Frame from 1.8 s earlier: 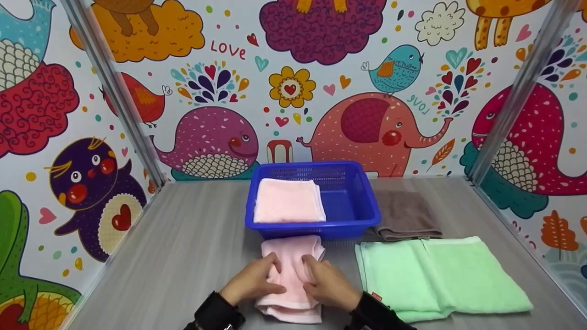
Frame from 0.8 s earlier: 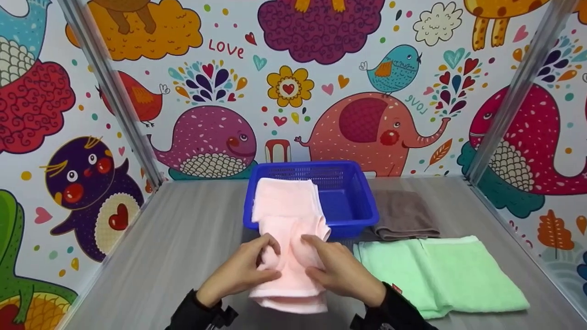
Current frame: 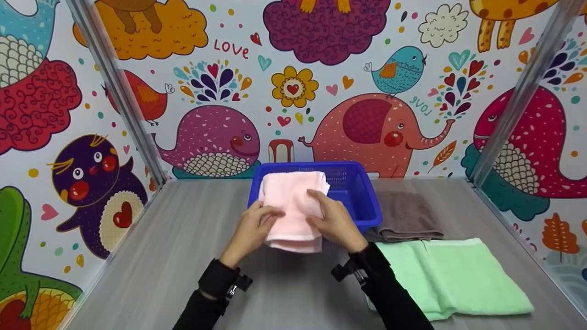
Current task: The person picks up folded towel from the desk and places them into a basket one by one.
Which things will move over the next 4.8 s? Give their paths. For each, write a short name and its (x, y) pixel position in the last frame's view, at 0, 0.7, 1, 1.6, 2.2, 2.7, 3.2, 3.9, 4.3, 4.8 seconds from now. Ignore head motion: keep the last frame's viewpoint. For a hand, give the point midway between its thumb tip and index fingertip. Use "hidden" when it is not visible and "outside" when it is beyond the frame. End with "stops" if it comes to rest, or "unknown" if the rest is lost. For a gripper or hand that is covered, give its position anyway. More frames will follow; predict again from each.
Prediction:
pink towel: (294, 210) (293, 191) stops
light green towel: (409, 275) (409, 275) (409, 275) (409, 275) (409, 275) (409, 275) (409, 275) (394, 280) (390, 279) (351, 283)
left hand: (280, 220) (275, 198) (273, 199) (275, 212) (276, 213) (277, 213) (277, 213) (295, 221) stops
right hand: (307, 208) (305, 189) (305, 191) (304, 201) (305, 199) (313, 193) (359, 208) (394, 272) (386, 273) (346, 277)

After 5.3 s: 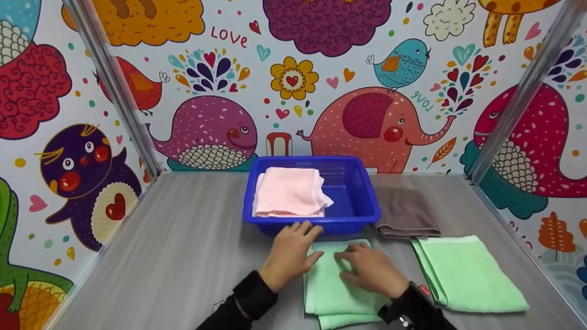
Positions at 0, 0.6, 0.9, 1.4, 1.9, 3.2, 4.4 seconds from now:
light green towel: (343, 282) (346, 284) (346, 284) (352, 272) (353, 233) (339, 191) (336, 196)
left hand: (320, 245) (328, 272) (336, 281) (341, 267) (341, 235) (332, 204) (332, 212)
right hand: (338, 268) (355, 266) (349, 268) (354, 255) (359, 224) (346, 193) (344, 210)

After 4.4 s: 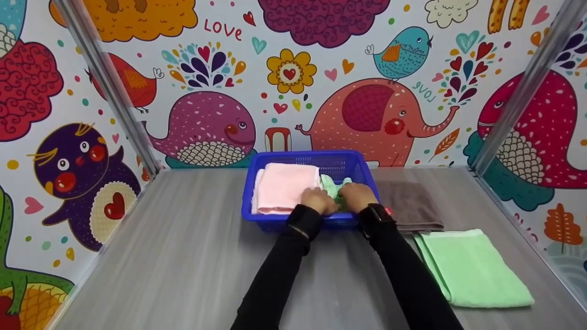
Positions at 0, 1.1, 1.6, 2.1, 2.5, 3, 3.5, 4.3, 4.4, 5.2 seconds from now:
light green towel: (474, 269) (474, 269) (474, 269) (467, 269) (449, 270) (397, 269) (380, 274) (350, 276) stops
left hand: (332, 208) (304, 200) (298, 207) (298, 207) (297, 208) (297, 208) (297, 208) (302, 218) (303, 226) (335, 258)
right hand: (344, 205) (359, 206) (396, 215) (483, 259) (462, 258) (415, 258) (396, 265) (364, 263) (365, 263) (365, 268)

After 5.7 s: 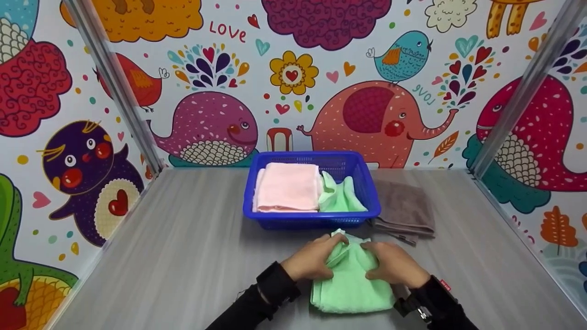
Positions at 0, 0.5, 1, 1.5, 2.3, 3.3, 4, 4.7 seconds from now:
light green towel: (352, 274) (361, 258) (358, 235) (353, 210) (343, 185) (340, 189) stops
left hand: (336, 262) (342, 246) (333, 227) (332, 210) (331, 192) (335, 205) (337, 200) (313, 194)
right hand: (364, 267) (375, 249) (377, 231) (376, 209) (358, 188) (351, 199) (351, 194) (390, 208)

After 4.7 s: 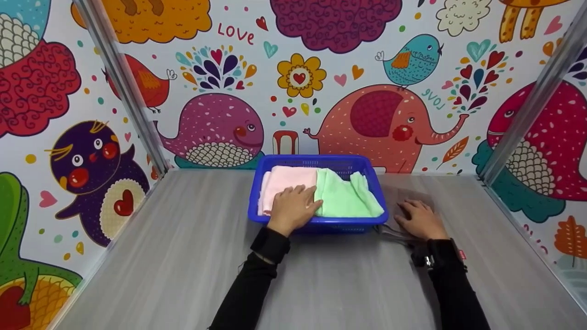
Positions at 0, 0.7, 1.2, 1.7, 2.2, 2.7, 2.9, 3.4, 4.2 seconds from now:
brown towel: (410, 215) (412, 248) (419, 263) (405, 269) (367, 270) (366, 270) (369, 271) (373, 272) (377, 272)
left hand: (319, 198) (318, 199) (318, 199) (318, 199) (317, 198) (325, 208) (332, 236) (350, 266) (351, 269)
right hand: (397, 214) (411, 248) (419, 262) (404, 271) (365, 271) (361, 269) (371, 261) (383, 256) (382, 258)

